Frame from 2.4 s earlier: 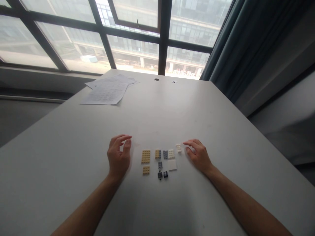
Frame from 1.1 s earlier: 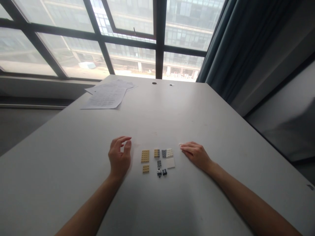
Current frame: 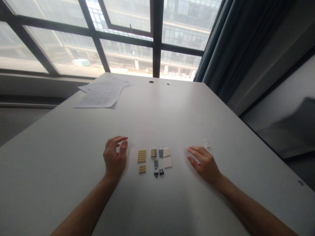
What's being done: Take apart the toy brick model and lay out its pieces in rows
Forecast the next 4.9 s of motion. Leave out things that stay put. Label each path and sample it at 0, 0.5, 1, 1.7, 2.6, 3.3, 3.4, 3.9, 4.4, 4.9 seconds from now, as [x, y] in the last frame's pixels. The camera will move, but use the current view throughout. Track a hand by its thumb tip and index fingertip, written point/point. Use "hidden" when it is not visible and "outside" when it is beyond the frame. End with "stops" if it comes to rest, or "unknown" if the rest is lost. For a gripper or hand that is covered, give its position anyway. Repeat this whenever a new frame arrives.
gray and white brick group: [164, 153] [164, 151] [193, 146] [199, 148] stops
flat white tile group: [167, 163] [167, 163] [167, 163] [167, 163] [209, 157] stops
tan and gray brick group: [154, 153] [154, 153] [154, 153] [154, 153] [154, 153] [154, 153] [154, 152] [180, 149] [188, 148] [187, 149]
right hand: [191, 156]/[187, 150] [151, 172]/[158, 158] [186, 158]/[188, 150] [176, 175]/[175, 161] [210, 167]/[207, 160] [158, 177]/[161, 160] [145, 177]/[151, 156] [175, 162]/[176, 151] [185, 161]/[185, 150] [167, 175]/[168, 160]

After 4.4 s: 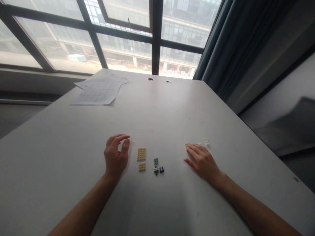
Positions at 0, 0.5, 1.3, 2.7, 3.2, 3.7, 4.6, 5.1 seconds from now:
small gray brick group: [156, 161] [156, 161] [174, 158] [193, 158] stops
large tan brick group: [142, 154] [142, 154] [154, 147] [177, 148] stops
small tan brick group: [142, 167] [142, 167] hidden hidden hidden hidden [186, 160] [187, 162]
dark cross-shaped brick piece: [156, 170] [156, 170] [156, 170] hidden [190, 171] [204, 167] stops
left hand: [128, 140]/[129, 138] [128, 140]/[129, 138] [162, 175]/[160, 150] [148, 209]/[150, 170] [180, 215]/[179, 173] [202, 199]/[194, 164] [208, 199]/[202, 168] [172, 184]/[172, 164]
right hand: [185, 159]/[185, 148] [167, 174]/[168, 158] [171, 175]/[171, 162] [152, 200]/[152, 174] [193, 199]/[189, 176] [210, 185]/[205, 167] [206, 177]/[203, 164] [207, 178]/[203, 170]

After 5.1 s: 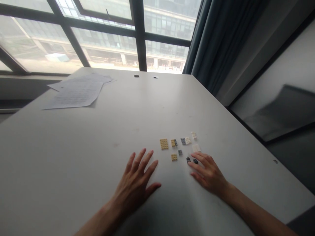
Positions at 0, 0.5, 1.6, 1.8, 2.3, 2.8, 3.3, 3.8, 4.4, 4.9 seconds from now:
gray and white brick group: [186, 141] [186, 141] [186, 141] [186, 141] [186, 141] [186, 141] hidden hidden [132, 148] [75, 159]
small tan brick group: [174, 157] [174, 157] [174, 157] [174, 157] [174, 157] [174, 157] [170, 157] [155, 158] [135, 159] hidden
left hand: [158, 182]/[158, 162] [84, 173]/[85, 155] [10, 223]/outside outside outside/[132, 186] [126, 211]/[133, 175] [180, 163]/[178, 138] [154, 158]/[148, 137] [133, 153]/[135, 139] [77, 166]/[73, 150]
right hand: [193, 172]/[189, 164] [198, 164]/[195, 153] [220, 140]/[201, 123] [225, 159]/[205, 126] [165, 232]/[147, 187] [169, 196]/[164, 171] [174, 155]/[177, 133] [143, 152]/[140, 136] [131, 176]/[138, 143] [73, 168]/[79, 142]

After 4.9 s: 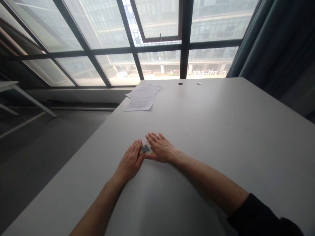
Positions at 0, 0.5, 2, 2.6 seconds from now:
small white bricks: hidden [151, 138] [148, 131] [148, 131]
gray and white brick group: [145, 149] [148, 147] [144, 138] [144, 138]
large tan brick group: hidden [147, 153] [139, 146] [139, 146]
left hand: [145, 154]/[142, 141] [152, 157]/[147, 137] [123, 136]/[119, 126] [190, 211]/[194, 169]
right hand: [144, 155]/[146, 136] [152, 151]/[156, 137] [250, 143]/[228, 140] [230, 227]/[208, 178]

